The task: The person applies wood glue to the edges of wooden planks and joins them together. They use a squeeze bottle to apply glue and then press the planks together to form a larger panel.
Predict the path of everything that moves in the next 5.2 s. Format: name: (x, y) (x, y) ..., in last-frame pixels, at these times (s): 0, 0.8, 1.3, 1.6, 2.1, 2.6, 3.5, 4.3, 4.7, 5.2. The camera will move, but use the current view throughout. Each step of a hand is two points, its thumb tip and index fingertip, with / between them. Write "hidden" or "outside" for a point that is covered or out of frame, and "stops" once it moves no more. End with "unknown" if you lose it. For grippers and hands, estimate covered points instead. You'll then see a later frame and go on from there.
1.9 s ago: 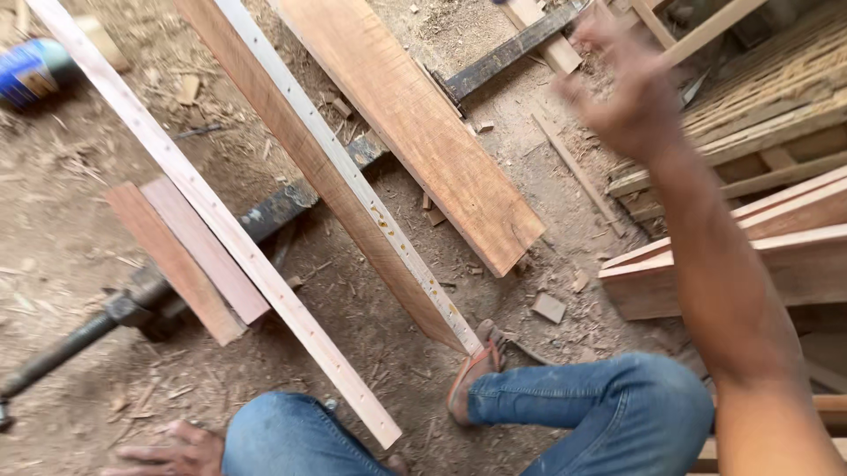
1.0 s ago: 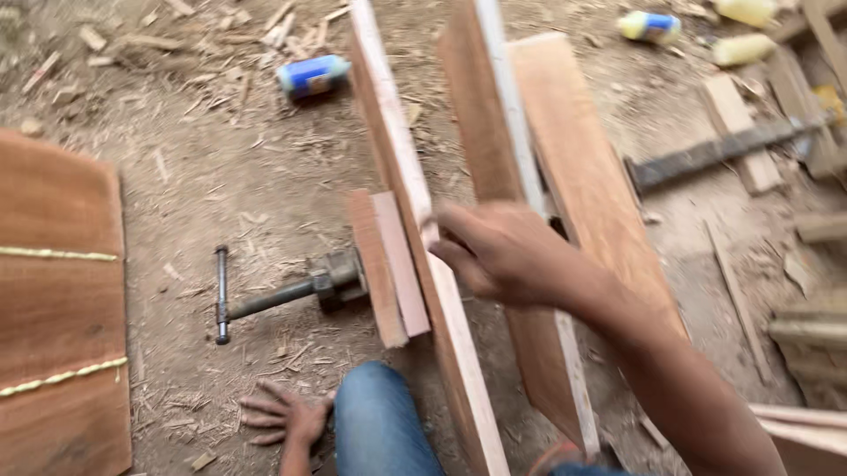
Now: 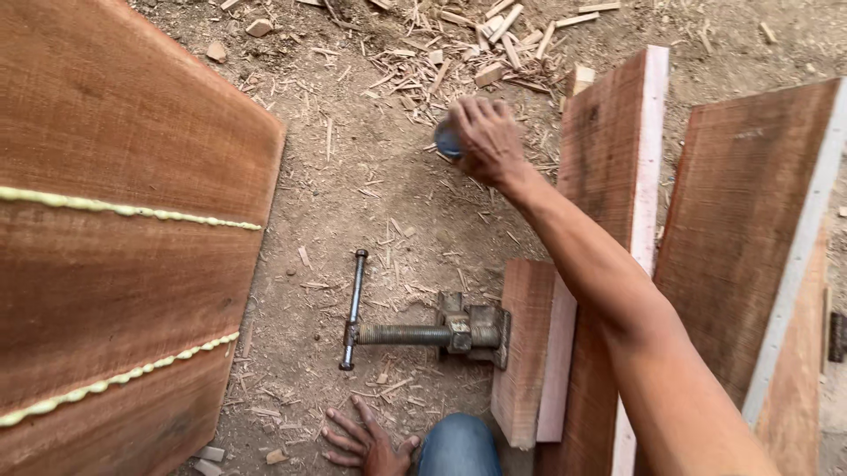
glue squeeze bottle with blue label: (454, 138) outside outside outside outside outside outside outside outside outside
long dark metal nail: outside outside outside outside (636, 459) outside outside outside outside outside
left hand: (420, 432)/(349, 397) (415, 398)/(334, 354) outside outside outside outside outside outside outside outside
right hand: (453, 158)/(451, 100) outside outside outside (623, 460)/(634, 442) outside outside outside outside outside

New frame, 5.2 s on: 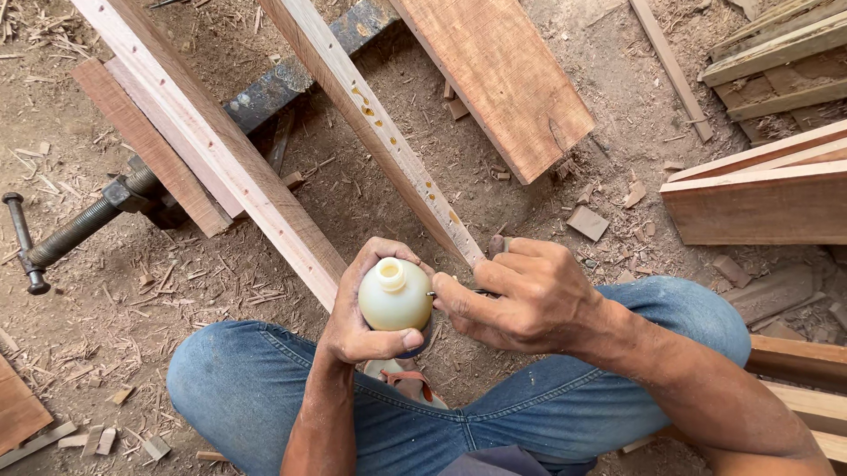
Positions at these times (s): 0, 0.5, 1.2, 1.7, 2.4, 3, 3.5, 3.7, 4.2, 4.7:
glue squeeze bottle with blue label: (396, 300) (398, 330) (402, 347) (393, 345) (386, 347) (387, 372) (379, 374) (367, 354) (371, 347) (389, 353)
long dark metal nail: (435, 294) (440, 326) (440, 341) (430, 337) (422, 330) (417, 343) (413, 355) (427, 325) (411, 328) (431, 336)
left hand: (414, 336)/(413, 261) (422, 369)/(424, 298) (427, 384)/(423, 316) (424, 378)/(416, 316) (421, 367)/(400, 310) (416, 386)/(398, 331) (415, 379)/(385, 324) (405, 360)/(372, 310) (406, 362)/(381, 307) (419, 365)/(393, 313)
right hand: (447, 312)/(438, 283) (461, 347)/(445, 315) (459, 365)/(442, 331) (448, 355)/(435, 330) (431, 339)/(421, 333) (429, 356)/(430, 376) (421, 349)/(426, 370) (429, 343)/(422, 328) (425, 350)/(428, 304) (443, 351)/(473, 319)

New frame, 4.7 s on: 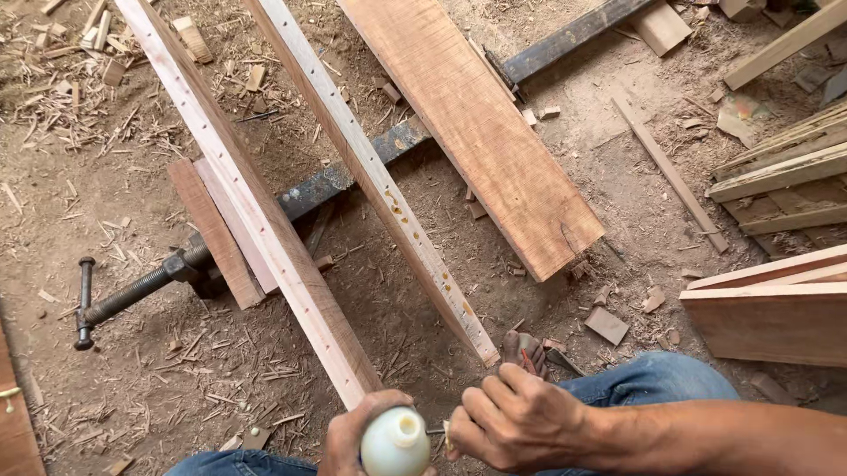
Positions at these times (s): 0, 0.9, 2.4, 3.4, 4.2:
glue squeeze bottle with blue label: (396, 447) (410, 440) (405, 449) (407, 426) (425, 354)
long dark metal nail: (438, 431) (452, 427) (449, 437) hidden (460, 381)
left hand: (425, 465)/(404, 404) (446, 471)/(428, 399) (436, 475)/(422, 407) (438, 452)/(420, 380) (473, 388)/(426, 348)
right hand: (450, 450)/(481, 417) (460, 448)/(493, 416) (476, 454)/(477, 444) (445, 437)/(469, 417) (477, 401)/(462, 368)

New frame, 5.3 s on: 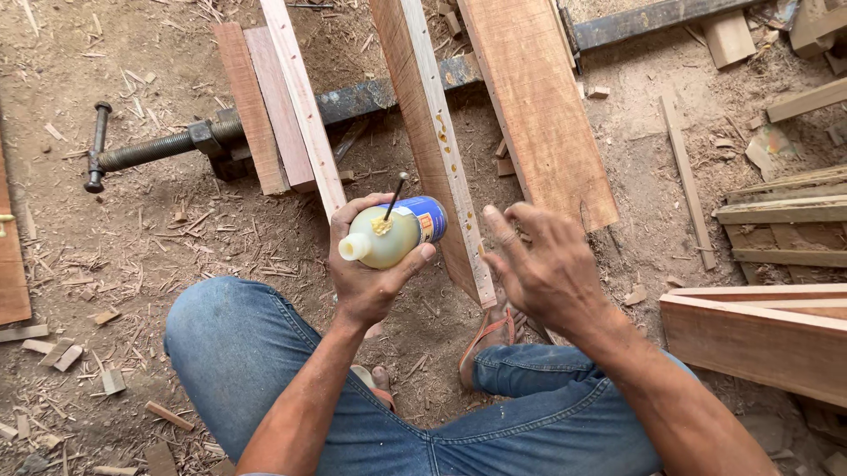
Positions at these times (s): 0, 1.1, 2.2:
glue squeeze bottle with blue label: (396, 230) (425, 242) (410, 226)
long dark metal nail: (394, 197) (450, 212) hidden
left hand: (431, 251)/(379, 201) (450, 258)/(429, 214) (428, 232)/(412, 194)
right hand: (488, 260)/(491, 212) (465, 181)/(460, 192) (449, 208)/(471, 212)

